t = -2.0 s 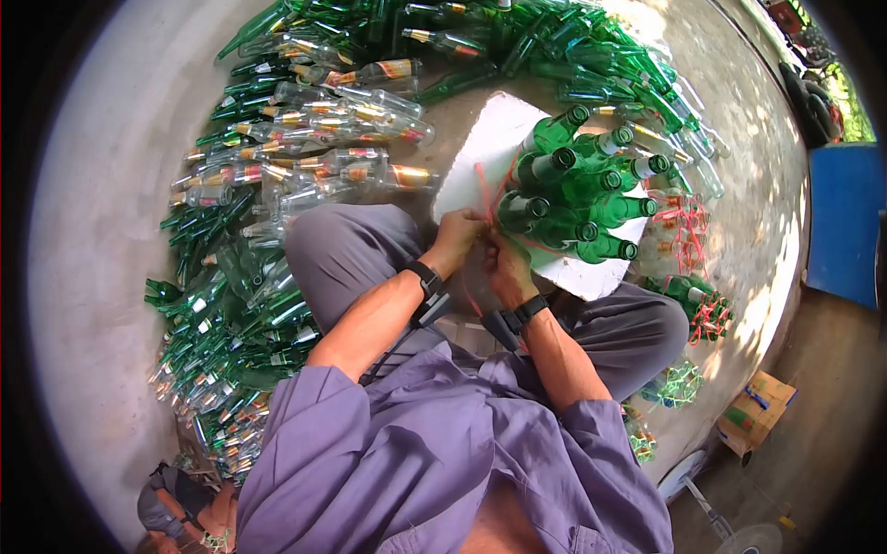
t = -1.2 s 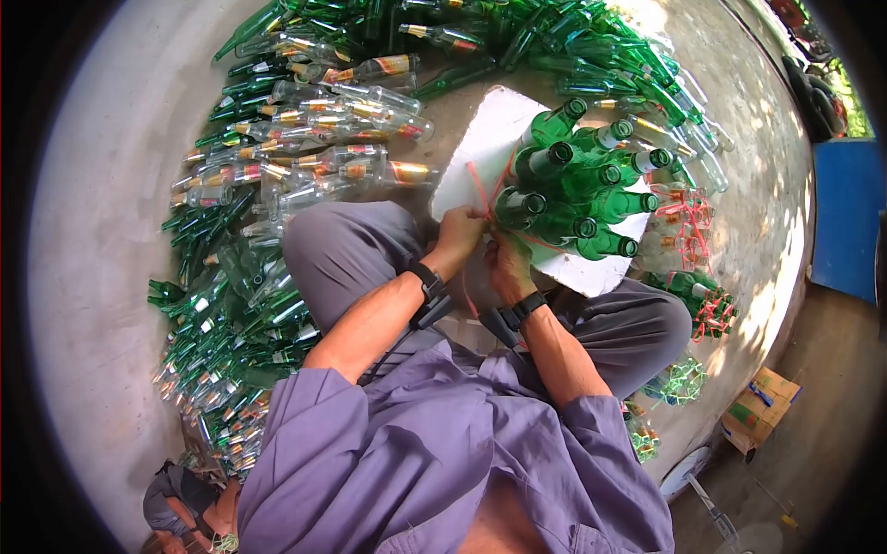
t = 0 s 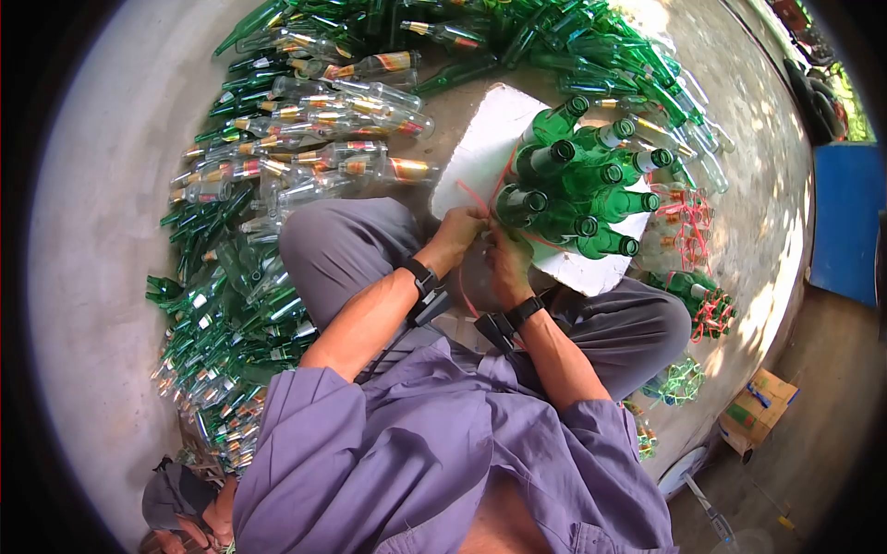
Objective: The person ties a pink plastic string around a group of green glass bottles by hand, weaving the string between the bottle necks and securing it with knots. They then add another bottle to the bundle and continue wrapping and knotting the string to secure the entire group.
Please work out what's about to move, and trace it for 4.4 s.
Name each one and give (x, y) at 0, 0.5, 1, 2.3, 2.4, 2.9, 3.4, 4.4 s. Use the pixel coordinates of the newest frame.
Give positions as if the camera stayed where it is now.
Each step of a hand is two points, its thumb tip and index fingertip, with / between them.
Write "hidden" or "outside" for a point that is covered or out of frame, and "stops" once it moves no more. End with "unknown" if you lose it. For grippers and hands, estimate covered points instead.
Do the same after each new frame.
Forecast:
pink plastic string: (491, 220) (491, 222) (493, 219) (494, 221) (493, 222) (495, 221) (473, 245) (472, 282)
left hand: (494, 219)/(496, 222) (487, 221)/(488, 222) (482, 205)/(485, 203) (481, 193)/(480, 192) (481, 193)/(480, 192) (474, 188)/(472, 188) (477, 199)/(480, 197) (477, 315)/(495, 321)
right hand: (495, 220)/(493, 227) (495, 226)/(495, 230) (504, 236)/(498, 244) (491, 244)/(493, 246) (490, 247)/(495, 248) (497, 246)/(496, 246) (484, 260)/(480, 280) (472, 224)/(468, 231)

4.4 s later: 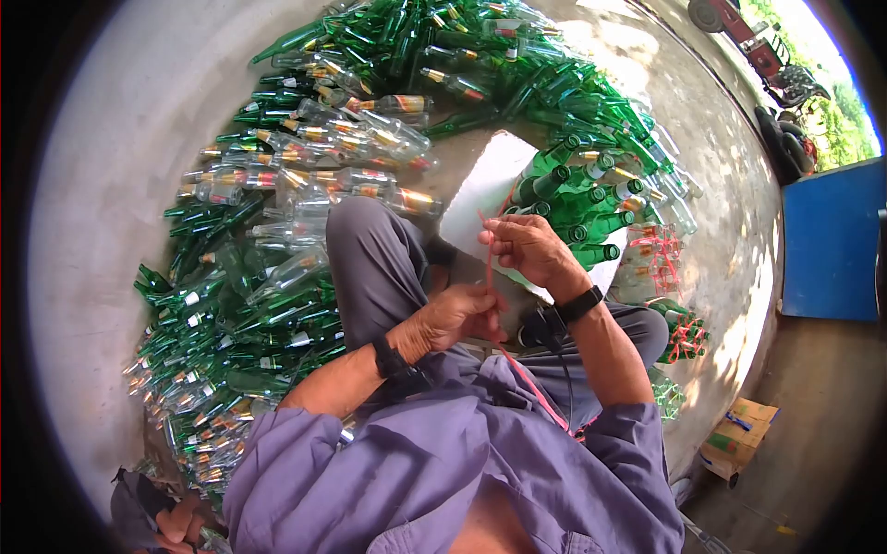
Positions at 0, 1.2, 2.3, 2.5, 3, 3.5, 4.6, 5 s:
pink plastic string: (489, 270) (500, 275) (491, 282) (488, 289) (529, 258) (504, 268) (486, 238) (495, 246)
left hand: (493, 299)/(507, 306) (515, 226)/(521, 247) (514, 237)/(517, 254) (518, 249)/(517, 265) (534, 275)/(525, 275) (505, 202)/(506, 228) (470, 152)/(470, 176) (467, 152)/(467, 176)
right hand: (493, 222)/(487, 230) (531, 171)/(529, 183) (540, 215)/(547, 204) (538, 224)/(542, 205) (537, 221)/(544, 210) (538, 222)/(542, 206) (531, 222)/(546, 221) (531, 221)/(546, 220)

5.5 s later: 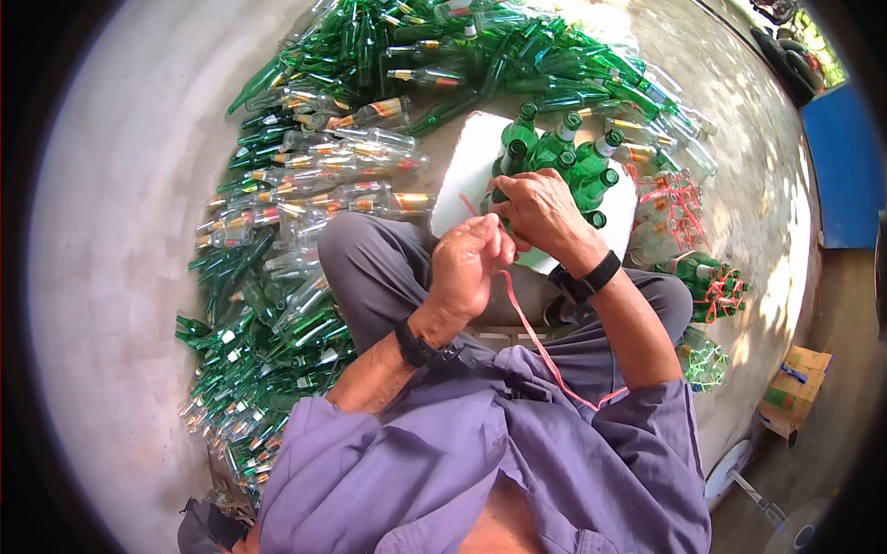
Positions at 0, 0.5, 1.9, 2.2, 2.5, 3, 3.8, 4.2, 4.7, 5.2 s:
pink plastic string: (506, 277) (460, 267) (432, 279) (439, 285) (518, 362) (508, 350) (669, 320) (606, 335) (552, 333) (559, 314)
left hand: (486, 213)/(491, 250) (442, 193)/(451, 230) (419, 352)/(452, 310) (442, 345)/(488, 316) (479, 281)/(526, 286) (475, 225)/(514, 222) (447, 181)/(485, 182) (544, 269)/(565, 263) (530, 295)/(531, 292) (533, 303)/(533, 301)
right hand: (498, 206)/(513, 202) (498, 209)/(511, 203) (499, 217)/(496, 206) (499, 217)/(497, 205) (538, 248)/(530, 231) (602, 456)/(581, 437) (701, 352)/(680, 356) (614, 312)/(590, 331) (578, 332)/(553, 335) (571, 315)/(557, 317)

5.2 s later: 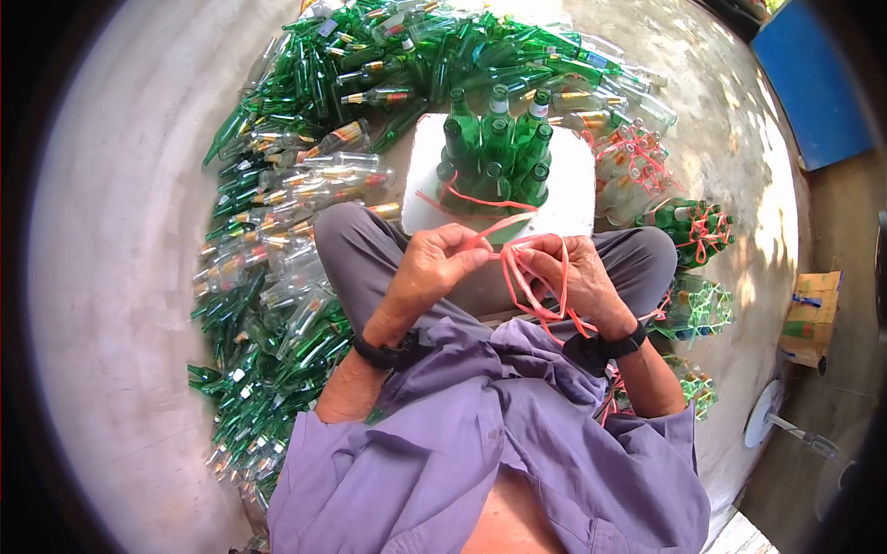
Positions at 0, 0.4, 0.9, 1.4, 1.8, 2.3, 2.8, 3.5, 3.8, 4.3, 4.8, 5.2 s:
pink plastic string: (513, 259) (505, 255) (493, 254) (489, 257) (494, 261) (499, 269) (510, 276) (536, 284) (548, 291) (551, 273) (597, 277) (571, 283)
left hand: (485, 254)/(486, 254) (494, 259)/(497, 261) (489, 252)/(494, 257) (478, 249)/(486, 254) (478, 253)/(485, 257) (462, 247)/(471, 251) (462, 245)/(474, 248) (467, 238)/(477, 243) (479, 239)/(491, 243) (454, 226)/(467, 231) (465, 236)/(477, 243) (513, 277)/(522, 281)
right hand: (522, 255)/(512, 263) (514, 249)/(506, 267) (500, 257)/(494, 266) (506, 260)/(502, 269) (518, 265)/(519, 273) (582, 265)/(584, 263) (608, 267)/(608, 261) (707, 279)/(699, 276) (682, 290)/(679, 282) (722, 296)/(709, 294) (751, 381)/(735, 374) (713, 326)/(713, 322)

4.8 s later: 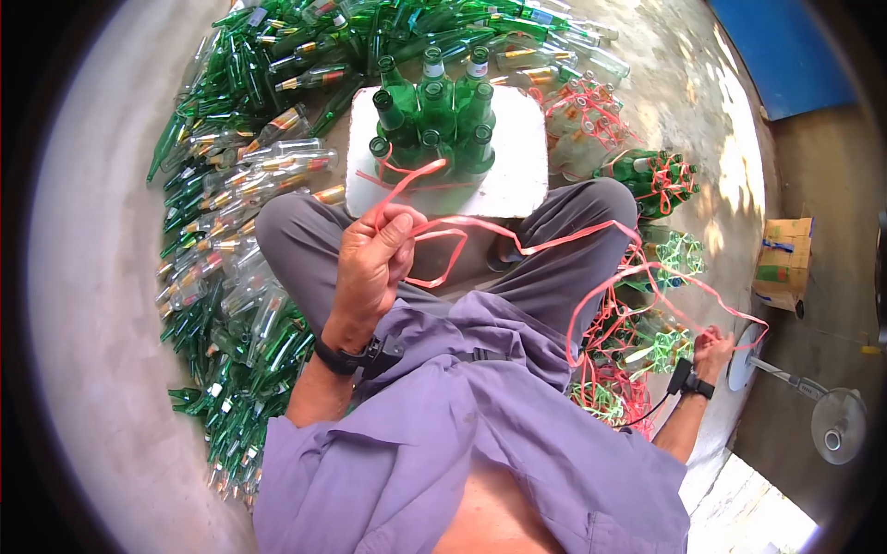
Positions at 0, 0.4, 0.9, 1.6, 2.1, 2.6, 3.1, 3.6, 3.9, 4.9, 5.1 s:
pink plastic string: (554, 244) (525, 254) (474, 242) (415, 191) (444, 146) (443, 156) (434, 161) stops
left hand: (403, 216)/(416, 221) (459, 255)/(470, 257) (492, 303)/(498, 298) (328, 216)/(330, 218) (378, 57)/(376, 63) (449, 37)/(433, 42) (414, 48)/(403, 51) (388, 64)/(388, 68) (373, 85)/(374, 93) (392, 180)/(400, 190) (400, 185)/(410, 192)
right hand: (730, 331)/(713, 325) (687, 283)/(686, 277) (433, 208)/(430, 216) (505, 161)/(486, 158) (507, 149)/(493, 153) (514, 128)/(501, 133) (498, 128)/(493, 137) (492, 132)/(486, 138) (493, 133)/(486, 137) (494, 138)/(485, 144) (495, 142)/(488, 147)

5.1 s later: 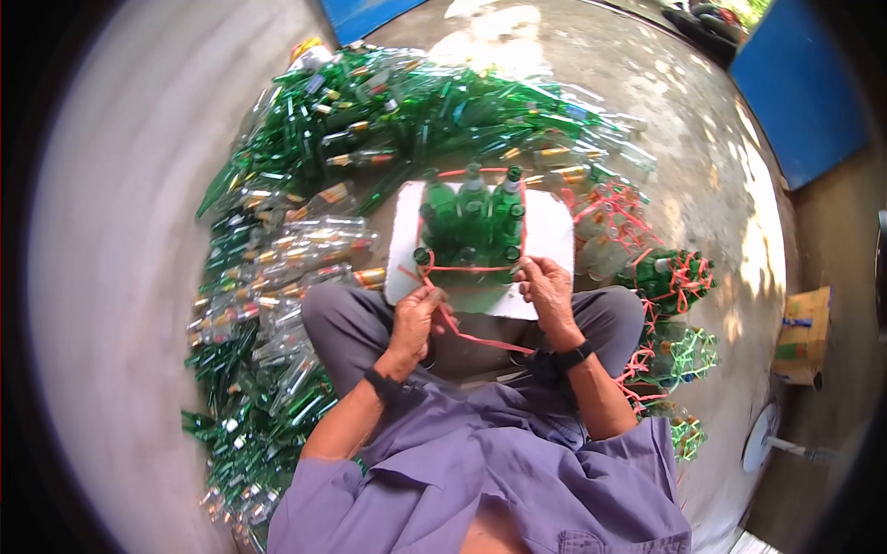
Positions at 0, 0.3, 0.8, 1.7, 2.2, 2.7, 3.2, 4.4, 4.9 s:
pink plastic string: (464, 270) (456, 270) (439, 272) (467, 269) (466, 270) (463, 270) stops
left hand: (438, 289)/(445, 296) (436, 291)/(444, 299) (438, 309)/(447, 304) (431, 273)/(409, 245) (440, 260)/(427, 249) (441, 259)/(427, 248) (441, 272)/(424, 246) (428, 275)/(421, 258) (428, 273)/(430, 277)
right hand: (524, 258)/(517, 261) (512, 277)/(506, 283) (440, 297)/(436, 305) (432, 283)/(427, 293) (435, 275)/(434, 296) (442, 307)/(438, 300) (444, 299)/(436, 294) (446, 300)/(443, 309) (454, 301)/(452, 317)

